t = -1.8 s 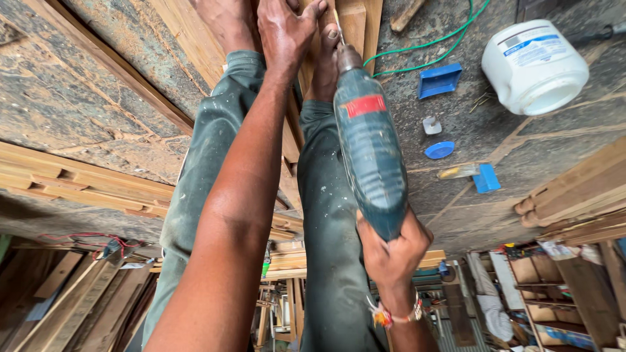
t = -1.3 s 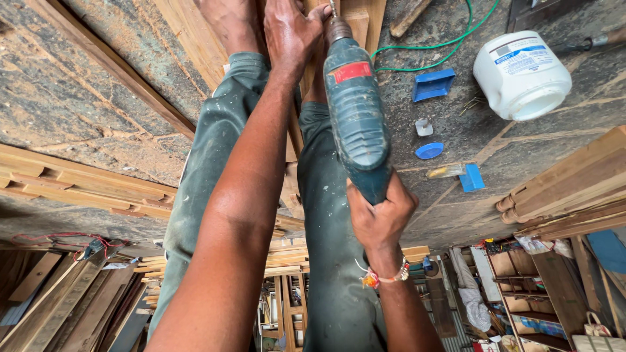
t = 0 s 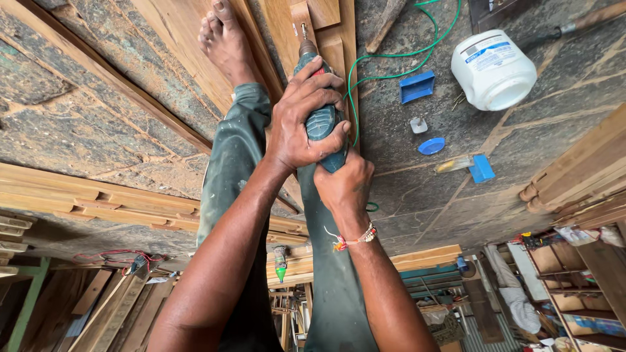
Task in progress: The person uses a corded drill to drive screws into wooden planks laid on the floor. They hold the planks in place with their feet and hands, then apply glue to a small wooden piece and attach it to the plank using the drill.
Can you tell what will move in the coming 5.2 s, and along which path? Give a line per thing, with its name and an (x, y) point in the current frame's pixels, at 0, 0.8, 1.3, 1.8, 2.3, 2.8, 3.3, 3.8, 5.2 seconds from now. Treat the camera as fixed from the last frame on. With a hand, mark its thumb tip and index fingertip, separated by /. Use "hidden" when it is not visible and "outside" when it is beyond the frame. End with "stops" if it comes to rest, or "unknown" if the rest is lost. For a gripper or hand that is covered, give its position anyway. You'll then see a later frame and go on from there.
blue corded electric drill: (321, 110) (316, 100) (319, 96) (317, 96) (319, 95) (328, 147) (347, 171) (344, 172) (328, 166)
left hand: (343, 130)/(336, 107) (333, 112)/(327, 91) (336, 110)/(330, 90) (333, 105)/(326, 85) (334, 106)/(327, 84) (275, 67)/(271, 57) unknown
right hand: (321, 156)/(330, 150) (321, 144)/(332, 138) (328, 139)/(337, 134) (323, 137)/(335, 133) (324, 140)/(336, 134) (333, 196)/(350, 180) (343, 203)/(352, 201) (337, 203)/(345, 206) (328, 202)/(338, 198)

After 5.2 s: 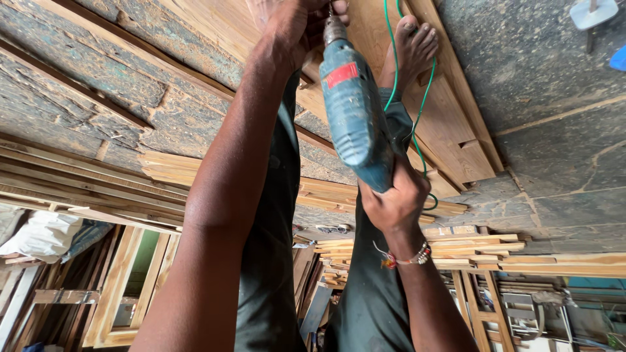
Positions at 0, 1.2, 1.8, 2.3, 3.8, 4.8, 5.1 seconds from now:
blue corded electric drill: (354, 112) (338, 74) (342, 70) (336, 77) (334, 53) (332, 43) (327, 42)
left hand: outside/(334, 3) (369, 105)/(359, 67) (367, 94)/(359, 63) (355, 107)/(353, 70) (334, 38)/(304, 29) (325, 24)/(299, 16) (321, 16)/(299, 2)
right hand: (360, 165)/(376, 157) (341, 130)/(361, 107) (344, 130)/(368, 107) (348, 136)/(365, 119) (358, 116)/(376, 101) (373, 76)/(386, 44) (349, 102)/(357, 94)

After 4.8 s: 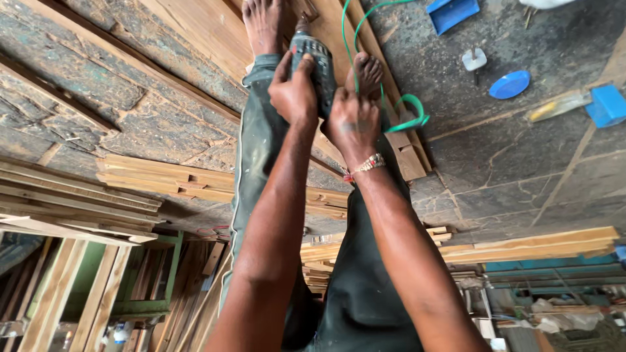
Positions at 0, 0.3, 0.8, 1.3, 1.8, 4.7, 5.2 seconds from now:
blue corded electric drill: (313, 68) (308, 67) (319, 100) (315, 90) (316, 97) (315, 110) (322, 88)
left hand: (308, 55)/(288, 47) (306, 49)/(288, 37) (320, 86)/(297, 73) (295, 75)/(286, 80) (303, 77)/(298, 79) (409, 44)/(417, 40) (275, 75)/(274, 62)
right hand: (342, 93)/(351, 73) (322, 111)/(329, 106) (321, 143)/(328, 138) (313, 126)/(319, 126) (316, 130)/(322, 124) (301, 133)/(311, 131) (325, 127)/(333, 124)

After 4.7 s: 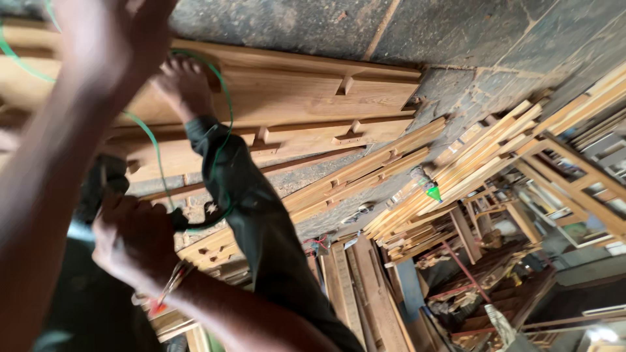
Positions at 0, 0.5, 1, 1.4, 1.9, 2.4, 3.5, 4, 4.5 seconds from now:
blue corded electric drill: (101, 191) (74, 164) (146, 242) (149, 247) (122, 258) (60, 249) outside outside (3, 184)
small brass screw: hidden hidden (13, 166) (24, 161) (6, 163) outside hidden hidden hidden
left hand: (124, 3)/outside (30, 191)/(14, 180) (20, 169)/(26, 156) (30, 167)/(33, 149) (1, 169)/(20, 149) (1, 159)/(5, 144) unknown
right hand: (109, 228)/(120, 216) (139, 193)/(139, 186) (191, 293)/(188, 275) (189, 298)/(190, 286) (165, 311)/(161, 294) (112, 298)/(97, 275) (57, 249)/(64, 235) (55, 253)/(57, 239) (61, 229)/(63, 212)

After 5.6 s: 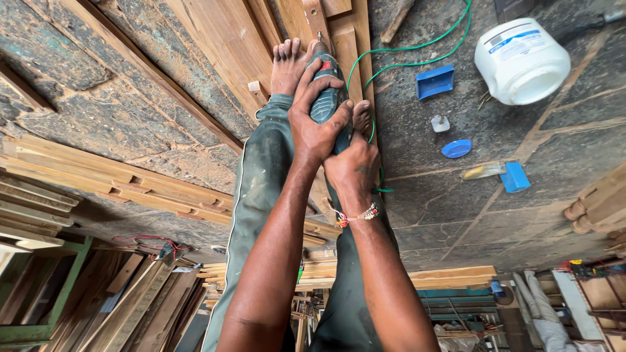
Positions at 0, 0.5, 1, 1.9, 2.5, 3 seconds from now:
blue corded electric drill: (329, 98) (326, 90) (327, 87) (320, 99) (341, 140) (349, 133)
left hand: (347, 107)/(338, 86) (343, 98)/(333, 78) (343, 97)/(333, 79) (339, 112)/(330, 94) (337, 168)/(330, 157) (303, 149)/(308, 158)
right hand: (327, 136)/(348, 118) (333, 129)/(350, 109) (338, 132)/(362, 98) (330, 149)/(340, 140) (343, 174)/(354, 170) (359, 167)/(364, 160)

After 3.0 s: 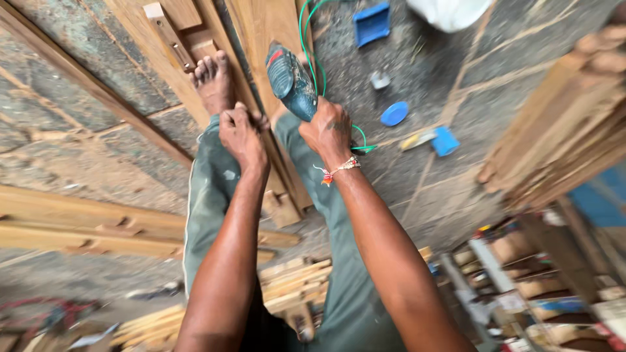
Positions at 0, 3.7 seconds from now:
blue corded electric drill: (291, 80) (287, 66)
left hand: (236, 102)/(244, 115) outside
right hand: (309, 119)/(313, 112) outside

